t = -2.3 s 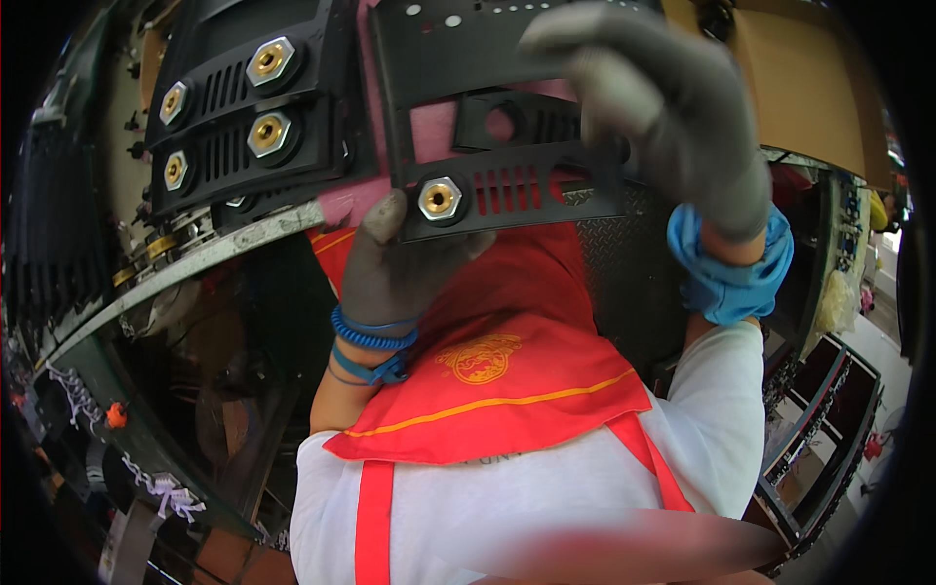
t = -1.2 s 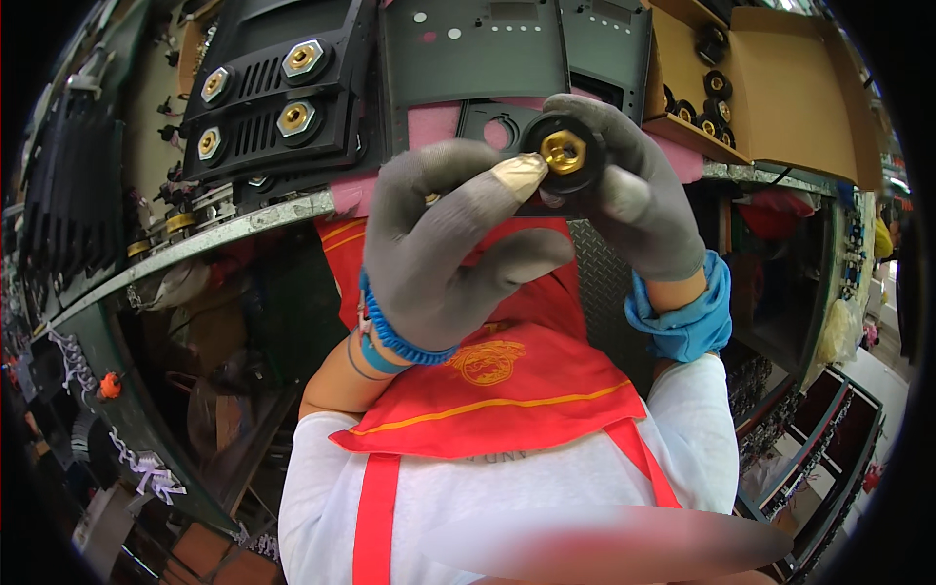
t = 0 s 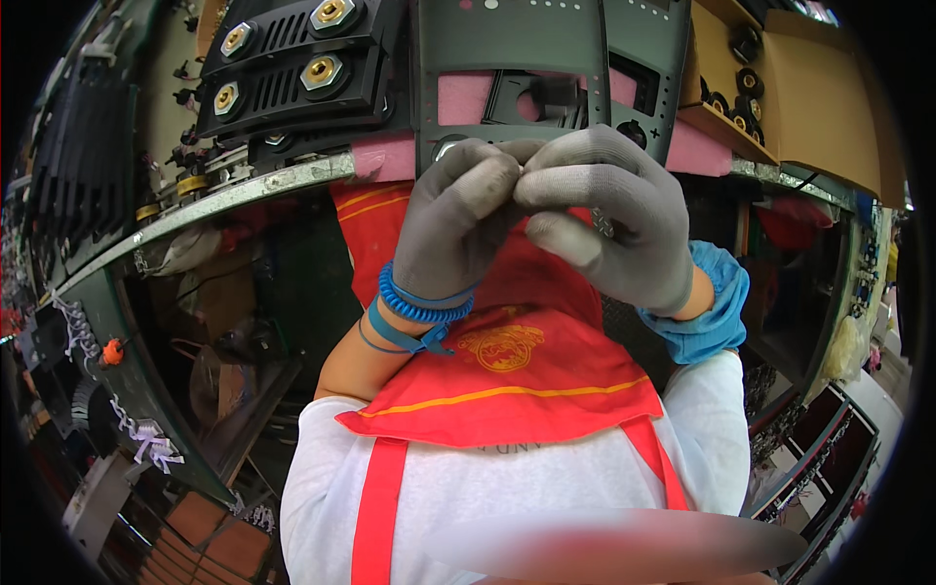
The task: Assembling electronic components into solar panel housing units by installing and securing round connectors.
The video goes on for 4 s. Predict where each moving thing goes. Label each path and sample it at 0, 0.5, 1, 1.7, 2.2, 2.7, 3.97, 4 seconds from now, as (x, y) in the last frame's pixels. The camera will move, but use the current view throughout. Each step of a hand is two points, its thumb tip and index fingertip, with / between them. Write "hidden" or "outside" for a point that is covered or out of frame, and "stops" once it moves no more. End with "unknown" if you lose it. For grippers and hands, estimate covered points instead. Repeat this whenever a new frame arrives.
black metal housing panel: (512, 66) (512, 66) (512, 66) (512, 66) (512, 66) (512, 66) (528, 74) (529, 74)
round black and brass connector: (553, 97) (519, 101) (549, 132) (509, 163) (512, 195) (505, 249) (570, 179) (569, 178)
silver hex nut with black collar: hidden hidden hidden hidden (528, 198) (575, 149) (563, 176) (563, 175)
left hand: (488, 173)/(517, 162) (419, 189)/(438, 174) (521, 213)/(473, 155) (491, 200)/(491, 168) (459, 214)/(498, 174) (471, 235)/(507, 216) (534, 161)/(565, 158) (529, 159)/(565, 158)
right hand: (535, 233)/(531, 185) (555, 112)/(499, 80) (591, 173)/(517, 61) (542, 251)/(532, 236) (572, 223)/(572, 154) (567, 206)/(574, 148) (575, 207)/(576, 176) (573, 203)/(572, 176)

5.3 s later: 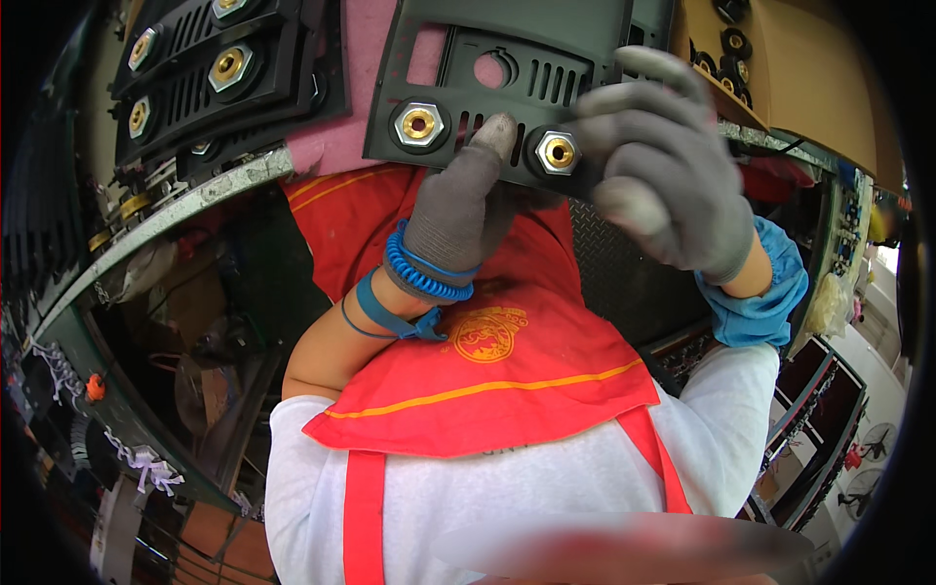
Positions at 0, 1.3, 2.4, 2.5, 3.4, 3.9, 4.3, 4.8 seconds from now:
black metal housing panel: (509, 29) outside outside stops
black metal housing panel: (643, 32) (643, 32) (584, 5) (572, 23) (544, 22) stops
round black and brass connector: (556, 152) hidden (201, 36) stops
silver hex nut with black collar: (556, 152) hidden (201, 36) stops
round black and brass connector: hidden hidden (712, 18) (728, 4) (501, 95) (527, 153) (504, 167) (505, 178)
silver hex nut with black collar: hidden hidden hidden hidden hidden (545, 160) (524, 175) (524, 180)
left hand: (510, 130)/(538, 118) (92, 119)/(106, 81) (574, 128)/(558, 107) (556, 161)/(540, 135) (484, 150)/(483, 95) (467, 166)/(492, 135) (424, 176)/(485, 144) (445, 168)/(519, 164)
right hand: (607, 204)/(636, 176) (206, 134)/(191, 59) (710, 32)/(714, 16) (708, 13)/outside (541, 164)/(555, 91) (543, 288)/(518, 333) (559, 190)/(587, 116) (533, 269)/(545, 202)

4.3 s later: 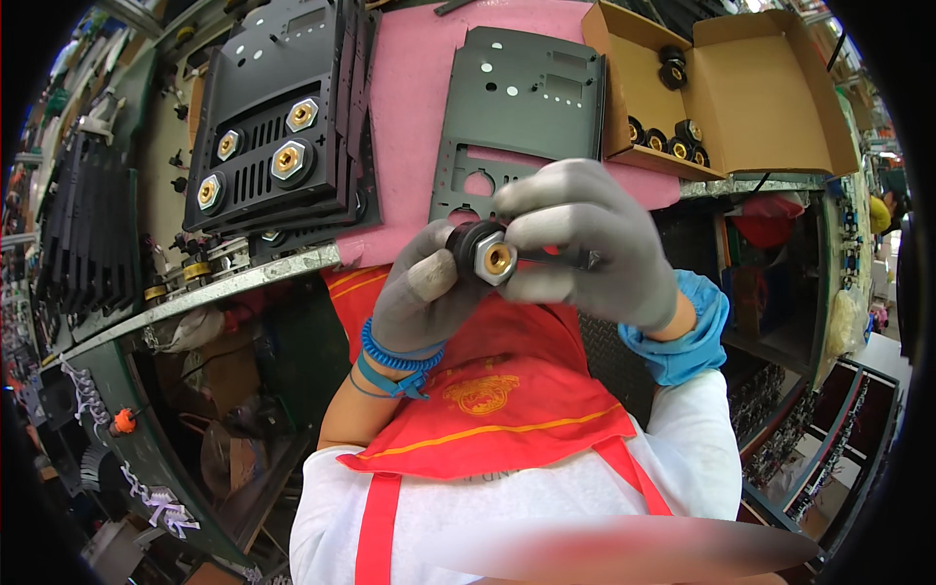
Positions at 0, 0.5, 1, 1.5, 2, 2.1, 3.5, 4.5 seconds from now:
black metal housing panel: (519, 139) (519, 139) (519, 139) (524, 149) (504, 178) (506, 175) (511, 158) (489, 154)
round black and brass connector: (483, 254) (485, 263) (481, 285) (480, 279) (482, 275) (484, 268) (479, 247) (448, 239)
silver hex nut with black collar: (496, 259) (495, 263) (492, 283) (512, 206) (519, 248) (519, 243) (477, 245) (448, 239)
left hand: (433, 264)/(472, 240) (449, 259)/(500, 253) (450, 267)/(503, 264) (452, 272)/(484, 262) (428, 276)/(502, 269) (430, 271)/(500, 264) (427, 248)/(493, 237) (387, 246)/(449, 228)
right hand: (521, 266)/(528, 214) (514, 326)/(513, 275) (504, 324)/(500, 283) (523, 227)/(526, 205) (539, 272)/(535, 247) (538, 270)/(532, 245) (492, 276)/(481, 246) (611, 143)/(612, 121)

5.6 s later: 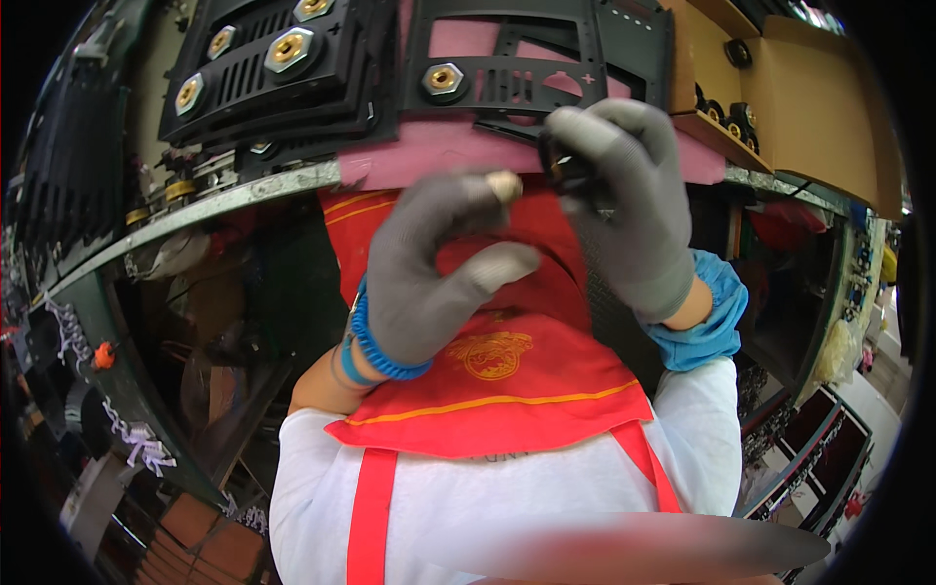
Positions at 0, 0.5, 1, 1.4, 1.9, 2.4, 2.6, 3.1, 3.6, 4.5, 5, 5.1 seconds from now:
black metal housing panel: (505, 22) (505, 22) (505, 22) (505, 22) (505, 22) (505, 22) (505, 22) (521, 58) (515, 106) (528, 77) stops
round black and brass connector: (443, 80) (443, 80) (443, 80) (443, 80) (443, 80) (443, 80) (443, 80) (446, 133) (430, 177) (447, 147) (466, 148) (461, 149)
silver hex nut with black collar: (443, 80) (443, 80) (443, 80) (443, 80) (443, 80) (443, 80) (443, 80) (446, 133) (430, 177) (447, 147) (465, 148) (461, 149)
round black and brass connector: (570, 164) (489, 200) (486, 185) (516, 203) (518, 208) (520, 213) (512, 212) (511, 206) (544, 221) (563, 186) (572, 182) (572, 187)
silver hex nut with black collar: hidden (502, 200) (499, 184) (507, 193) (518, 204) (528, 217) (524, 212) (508, 149) (510, 95) (557, 183) (566, 181) (566, 187)
left hand: (516, 255)/(508, 205) (463, 223)/(466, 189) (473, 214)/(461, 184) (495, 214)/(493, 201) (511, 235)/(528, 200) (462, 200)/(532, 195) (460, 198)/(512, 206) (478, 202)/(508, 199) (504, 222)/(541, 218) (512, 163)/(542, 163) (541, 206)/(541, 160) (540, 209)/(540, 162)
right hand: (579, 181)/(556, 118) (516, 234)/(513, 165) (514, 244)/(511, 163) (515, 228)/(519, 194) (533, 324)/(513, 329) (529, 267)/(535, 217) (521, 252)/(525, 207) (524, 174)/(525, 145) (515, 126)/(527, 99) (585, 207)/(570, 177) (570, 213)/(577, 175) (578, 214)/(584, 177)

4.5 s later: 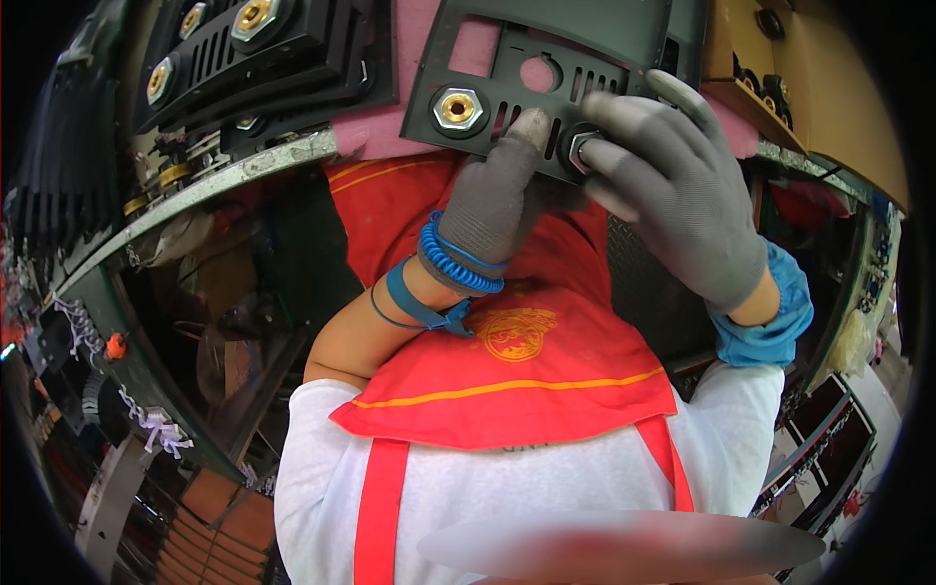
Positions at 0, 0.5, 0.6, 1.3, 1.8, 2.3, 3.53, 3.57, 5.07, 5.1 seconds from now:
black metal housing panel: (548, 32) (563, 32) (556, 32) (563, 37) outside outside outside stops
black metal housing panel: (680, 44) (680, 44) (680, 44) (680, 44) (680, 44) (680, 44) (607, 47) (606, 47) (594, 46) (594, 46)
round black and brass connector: (458, 108) (479, 109) (473, 111) (473, 115) (471, 49) (165, 21) stops
silver hex nut with black collar: (458, 108) (479, 109) (473, 111) (473, 115) (466, 51) (162, 26) (162, 15) stops
round black and brass connector: (588, 152) (598, 149) (598, 155) (601, 161) (640, 153) hidden outside stops
silver hex nut with black collar: (584, 151) (592, 149) (592, 156) (601, 161) hidden hidden outside stops
round black and brass connector: hidden hidden hidden hidden hidden hidden (759, 13) (753, 10) (547, 153) (545, 154)
left hand: (532, 126)/(564, 127) (564, 174)/(565, 124) (563, 177)/(564, 125) (567, 171)/(562, 129) (599, 141)/(620, 91) (234, 90)/(193, 80) (580, 175)/(586, 156) (576, 187)/(582, 168) (489, 147)/(521, 143) (504, 161)/(532, 150)
right hand: (614, 179)/(599, 146) (597, 185)/(606, 143) (607, 187)/(615, 146) (641, 209)/(657, 183) (596, 162)/(572, 18) (229, 14)/outside (732, 23)/outside (720, 36)/outside (558, 344)/(523, 337) (556, 336)/(519, 326)

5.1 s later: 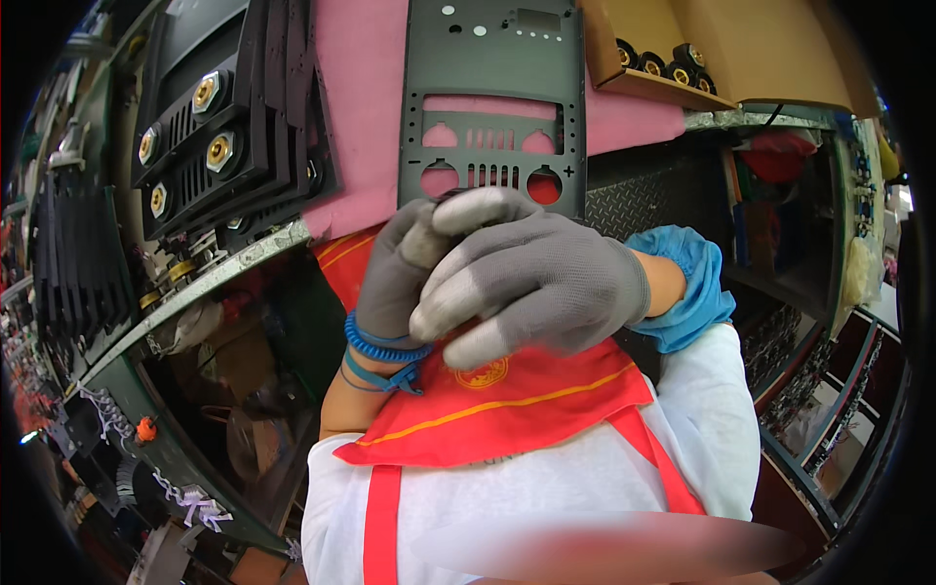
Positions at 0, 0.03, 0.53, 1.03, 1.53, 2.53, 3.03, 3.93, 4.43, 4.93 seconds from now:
round black and brass connector: (456, 202) (456, 203) (447, 223) (443, 235) (458, 236) (470, 206) (476, 202) (465, 198) stops
silver hex nut with black collar: hidden hidden (462, 222) (451, 239) (466, 234) (497, 181) (509, 188) (460, 199) stops
left hand: (420, 208)/(447, 197) (434, 216)/(458, 200) (384, 219)/(449, 195) (392, 227)/(453, 208) (411, 223)/(469, 211) (428, 217)/(471, 196) (423, 216)/(485, 188) (401, 204)/(462, 185) (408, 198)/(469, 182) (417, 204)/(478, 185)
right hand: (494, 354)/(460, 353) (488, 347)/(453, 344) (482, 248)/(468, 213) (485, 276)/(460, 258) (486, 282)/(476, 243) (510, 208)/(510, 179) (529, 219)/(520, 188) (498, 213)/(474, 198) (494, 222)/(480, 206) (492, 220)/(459, 182)

